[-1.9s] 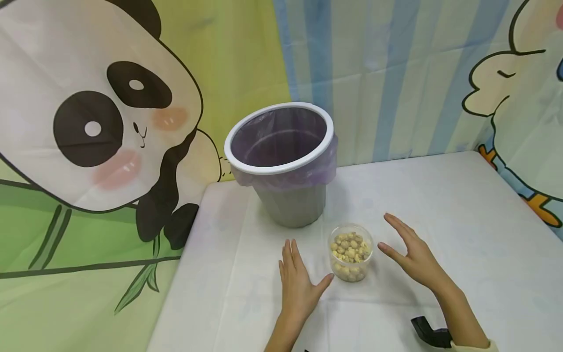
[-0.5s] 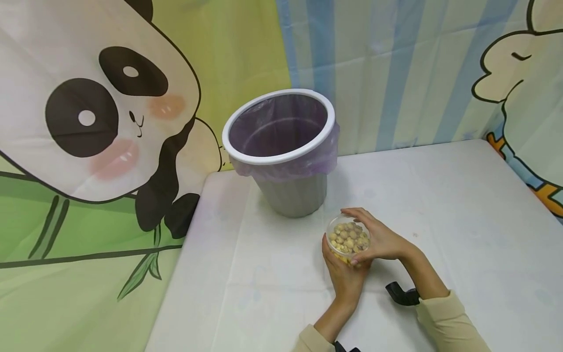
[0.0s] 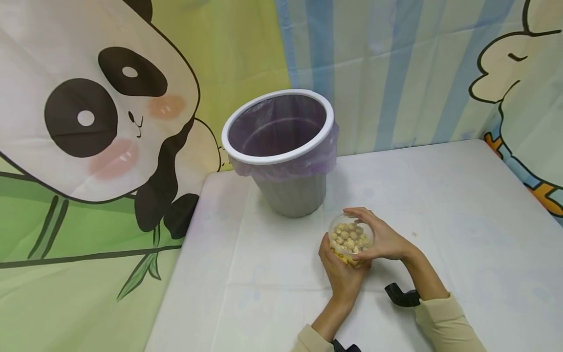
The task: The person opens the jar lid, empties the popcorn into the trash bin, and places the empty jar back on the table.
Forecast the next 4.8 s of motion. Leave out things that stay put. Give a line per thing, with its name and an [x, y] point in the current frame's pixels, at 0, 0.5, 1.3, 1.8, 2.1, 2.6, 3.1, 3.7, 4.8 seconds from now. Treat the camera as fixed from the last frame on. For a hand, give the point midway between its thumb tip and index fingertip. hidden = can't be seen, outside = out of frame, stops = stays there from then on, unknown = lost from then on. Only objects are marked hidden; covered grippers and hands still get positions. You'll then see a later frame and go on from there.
clear plastic jar: [347, 246] [349, 245] [351, 245] [343, 240] [345, 240] [356, 255] [351, 248] [351, 248] [346, 245]
clear round jar lid: [351, 235] [355, 230] [361, 231] [354, 227] [355, 227] [368, 242] [362, 237] [363, 236] [359, 234]
yellow popcorn: [347, 243] [350, 243] [351, 244] [339, 242] [339, 243] [350, 259] [345, 253] [345, 252] [340, 249]
left hand: [347, 246] [348, 240] [352, 240] [339, 237] [339, 238] [350, 254] [345, 249] [343, 248] [337, 246]
right hand: [347, 235] [353, 232] [362, 231] [364, 228] [357, 231] [373, 238] [366, 236] [373, 234] [364, 234]

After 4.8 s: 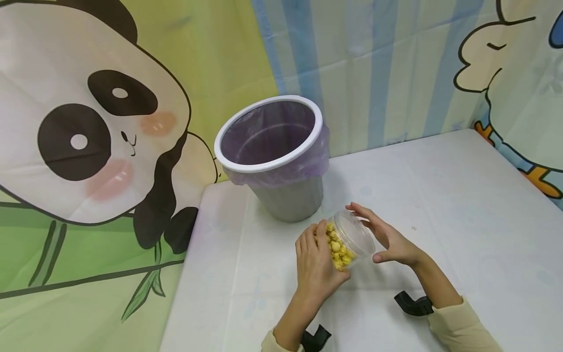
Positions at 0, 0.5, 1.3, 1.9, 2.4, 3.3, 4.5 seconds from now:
clear round jar lid: [355, 233] [358, 239] [358, 240] [361, 240] [399, 219] [440, 212] [439, 213]
right hand: [361, 232] [358, 239] [353, 240] [360, 240] [394, 222] [441, 210] [444, 209]

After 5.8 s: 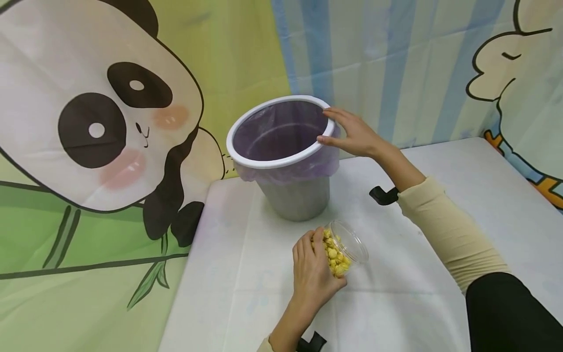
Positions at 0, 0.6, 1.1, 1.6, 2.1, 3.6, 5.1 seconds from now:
clear plastic jar: [340, 250] [334, 243] [308, 183] [256, 105] [256, 109] [270, 124] [269, 121]
yellow popcorn: [335, 254] [329, 247] [302, 192] [254, 112] [254, 114] [272, 132] [269, 133]
left hand: [332, 252] [325, 244] [298, 186] [249, 108] [250, 107] [261, 121] [261, 111]

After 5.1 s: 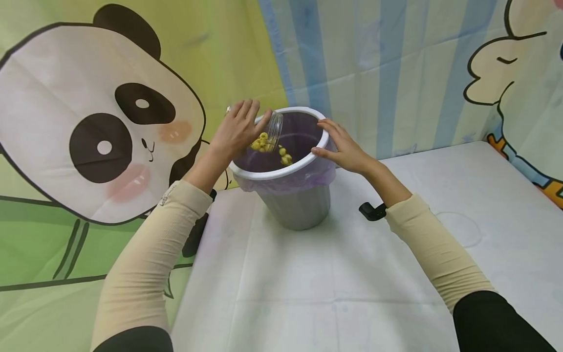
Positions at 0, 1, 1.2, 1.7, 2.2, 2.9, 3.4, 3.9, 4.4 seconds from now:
clear plastic jar: [264, 132] [268, 129] [268, 129] [267, 134] [237, 110] [240, 189] [304, 241] [337, 254] [341, 257]
left hand: [255, 123] [260, 116] [259, 121] [260, 133] [236, 109] [241, 190] [303, 245] [336, 257] [341, 261]

